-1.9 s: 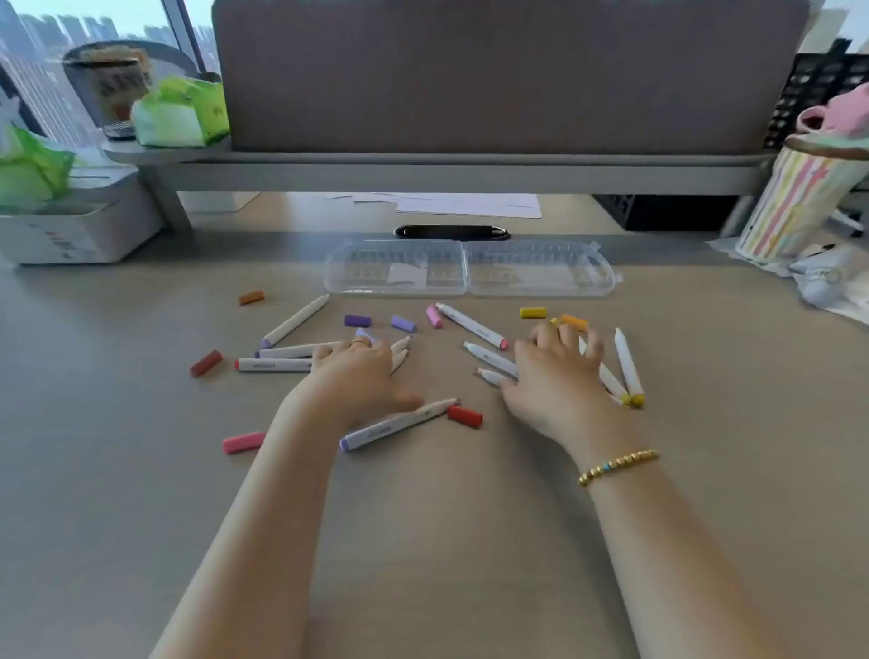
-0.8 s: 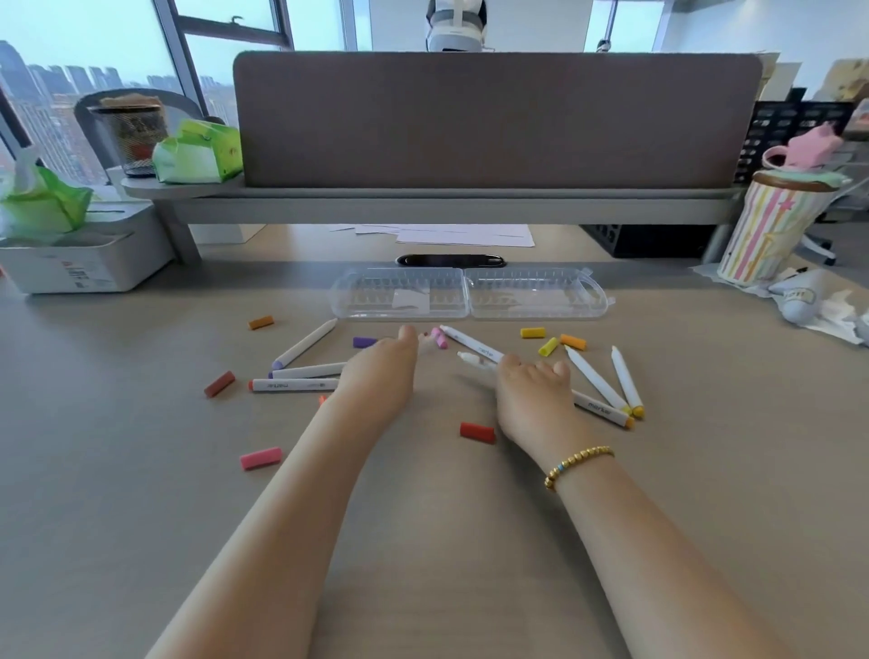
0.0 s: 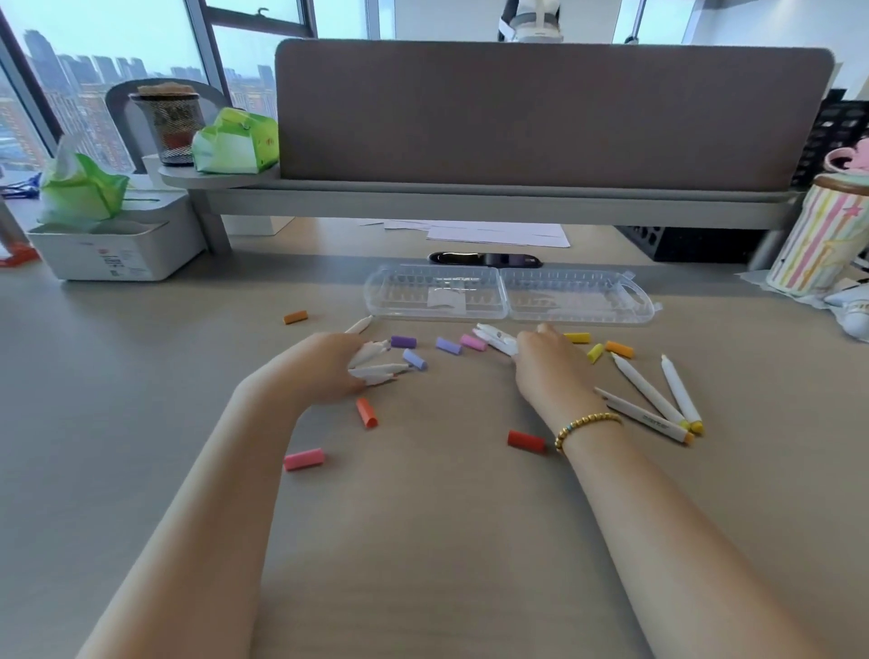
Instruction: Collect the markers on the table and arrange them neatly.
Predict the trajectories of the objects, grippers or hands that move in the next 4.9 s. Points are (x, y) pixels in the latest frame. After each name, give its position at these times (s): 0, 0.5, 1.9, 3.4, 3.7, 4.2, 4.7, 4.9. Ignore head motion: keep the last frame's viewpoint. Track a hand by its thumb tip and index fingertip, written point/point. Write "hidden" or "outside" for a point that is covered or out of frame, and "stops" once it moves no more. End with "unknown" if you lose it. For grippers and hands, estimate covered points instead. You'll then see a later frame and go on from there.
bunch of white markers with purple and red ends: (369, 364) (371, 364) (422, 285) (508, 308) (510, 313) (510, 330) (494, 325) (501, 329)
bunch of white markers with yellow and orange ends: (500, 341) (516, 334) (581, 356) (631, 313) (658, 308) (617, 337) stops
left hand: (369, 378)/(360, 366) (365, 382)/(354, 375) (420, 308)/(414, 317) (525, 322)/(525, 326) (532, 326)/(529, 323) (531, 351)/(532, 344) (517, 342)/(513, 331) (522, 352)/(512, 341)
right hand: (522, 354)/(523, 351) (541, 354)/(543, 343) (615, 376)/(586, 342) (636, 339)/(635, 331) (622, 310)/(632, 311) (588, 346)/(582, 341) (590, 339)/(593, 333) (593, 341)/(594, 332)

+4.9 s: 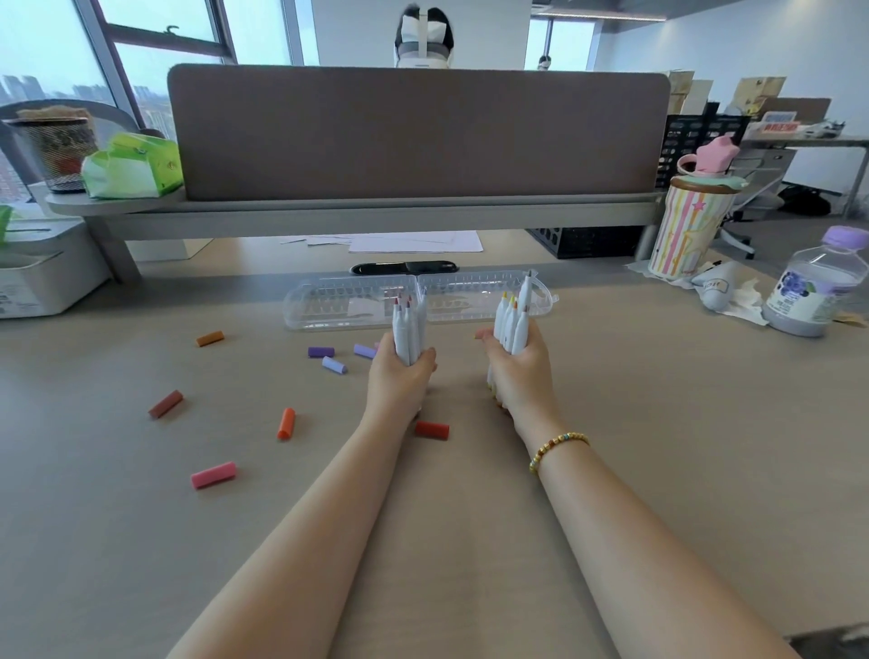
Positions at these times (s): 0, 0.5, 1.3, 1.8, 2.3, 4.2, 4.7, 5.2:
bunch of white markers with purple and red ends: (409, 330) (311, 310) (268, 372) (278, 384) (271, 414) (300, 415) (288, 404) (271, 413)
bunch of white markers with yellow and orange ends: (511, 329) (416, 323) (335, 381) (344, 381) (325, 387) hidden (346, 404) (344, 404)
left hand: (428, 349)/(418, 340) (321, 336)/(306, 326) (274, 381)/(237, 354) (275, 389)/(247, 366) (236, 385)/(237, 381) (303, 396)/(283, 369) (337, 454)/(309, 372) (241, 372)/(233, 337)
right hand: (488, 332)/(489, 325) (401, 347)/(406, 339) (328, 384)/(368, 360) (338, 395)/(371, 356) (304, 393)/(314, 369) unknown

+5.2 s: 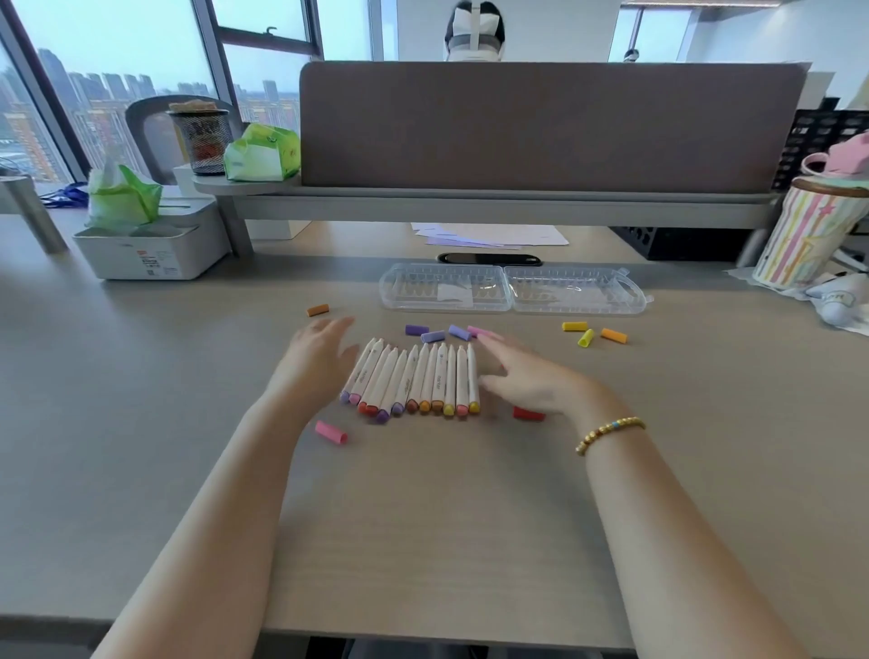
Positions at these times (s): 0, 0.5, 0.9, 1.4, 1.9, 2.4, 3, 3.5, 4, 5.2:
pink marker cap: (330, 432) (330, 432) (330, 432) (338, 420) (312, 332) (342, 301) hidden hidden hidden (395, 330)
red marker cap: (528, 413) hidden hidden hidden hidden (525, 325) hidden hidden hidden (482, 328)
bright orange marker cap: (512, 360) (512, 360) (512, 360) (511, 364) (516, 331) (521, 297) (577, 314) (540, 317) (504, 321) (459, 328)
ochre marker cap: (318, 310) (318, 310) (318, 310) (318, 310) (318, 310) (321, 309) (324, 307) (333, 309) (388, 319) (413, 329)
yellow marker cap: (574, 326) (574, 326) (574, 326) (574, 326) (574, 326) (574, 326) (574, 326) (574, 326) (574, 326) (481, 319)
left hand: (356, 339)/(348, 308) (291, 355)/(289, 353) (293, 367)/(308, 364) (351, 421)/(334, 416) (319, 325)/(338, 351) (344, 279)/(347, 295) (330, 310)/(312, 312) (332, 306)/(315, 311) (392, 318)/(382, 322) (398, 325)/(401, 301)
right hand: (473, 374)/(463, 327) (504, 401)/(509, 400) (540, 371)/(530, 352) (505, 364)/(519, 359) (522, 350)/(532, 344) (520, 291)/(513, 307) (577, 316)/(593, 317) (575, 321)/(605, 325) (497, 318)/(502, 321) (489, 317)/(480, 310)

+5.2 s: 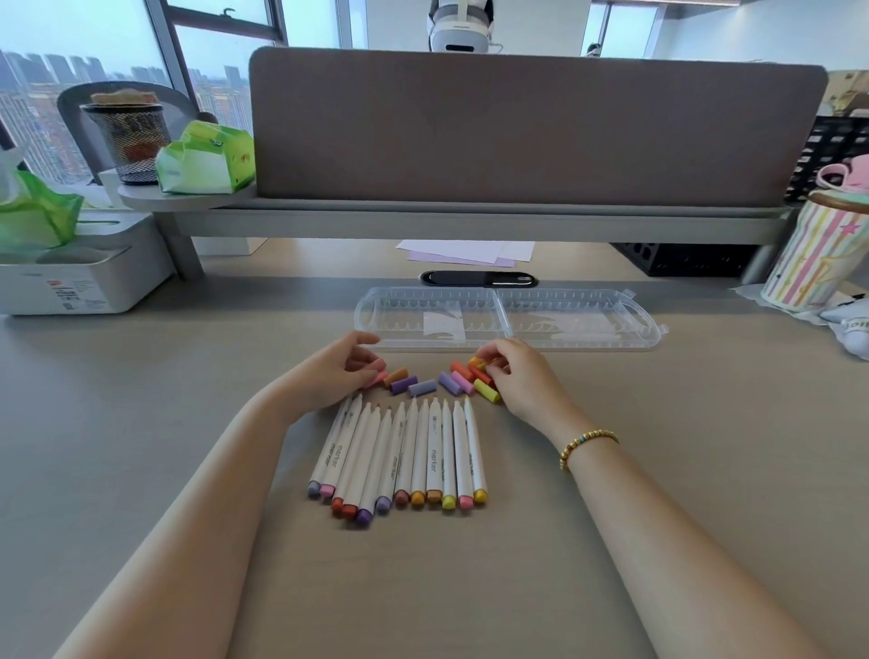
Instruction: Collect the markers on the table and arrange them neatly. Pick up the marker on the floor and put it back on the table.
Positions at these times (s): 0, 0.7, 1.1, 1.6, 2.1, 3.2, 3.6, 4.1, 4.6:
left hand: (378, 373)/(381, 341) (355, 357)/(366, 350) (341, 368)/(357, 342) (644, 472)/(679, 460) outside outside outside outside outside
right hand: (487, 359)/(476, 350) (510, 363)/(493, 356) (539, 404)/(511, 390) (814, 556)/(759, 523) outside outside outside outside outside

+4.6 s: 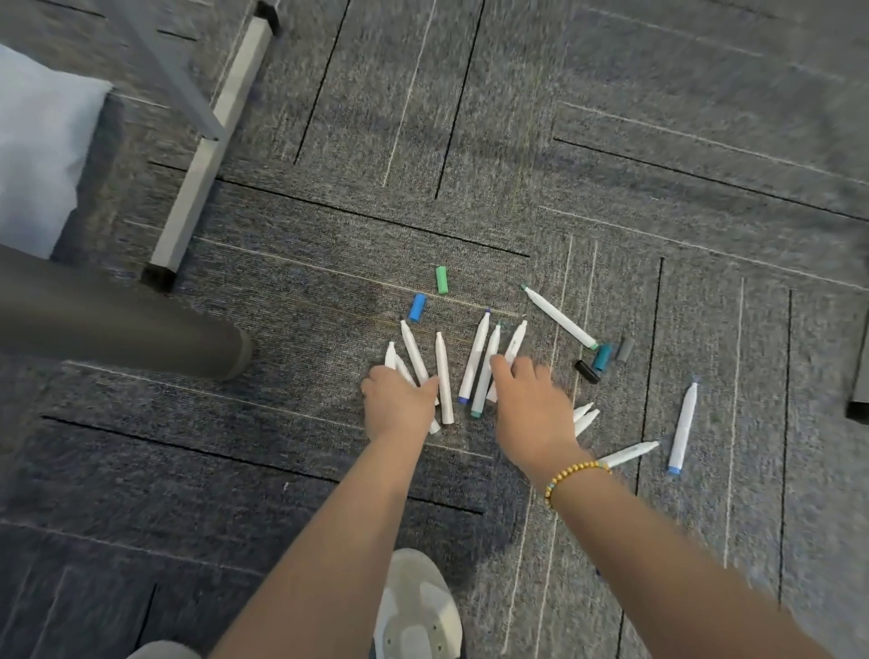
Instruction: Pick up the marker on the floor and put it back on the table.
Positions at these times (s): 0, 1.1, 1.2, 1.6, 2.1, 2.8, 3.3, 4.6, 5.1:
bunch of white markers with green and dark ends: (403, 368) (426, 352) (427, 354) (436, 353) (567, 426) (583, 421) (553, 334) (498, 314) hidden
bunch of white markers with blue ends: (494, 363) (486, 340) (506, 338) (629, 405) (646, 454) (641, 446) (684, 407) (619, 381) (603, 269)
left hand: (436, 375)/(393, 380) (427, 381)/(404, 373) (426, 381)/(402, 371) (428, 379)/(409, 361) (568, 437)/(548, 407) (579, 438)/(560, 426) (559, 351)/(542, 340) (518, 327)/(507, 342) unknown
right hand: (503, 405)/(495, 356) (490, 368)/(505, 353) (500, 365)/(514, 352) (622, 405)/(624, 416) (638, 440)/(645, 464) (634, 444)/(638, 459) (684, 415)/(697, 430) (641, 366)/(639, 382) (847, 196)/outside

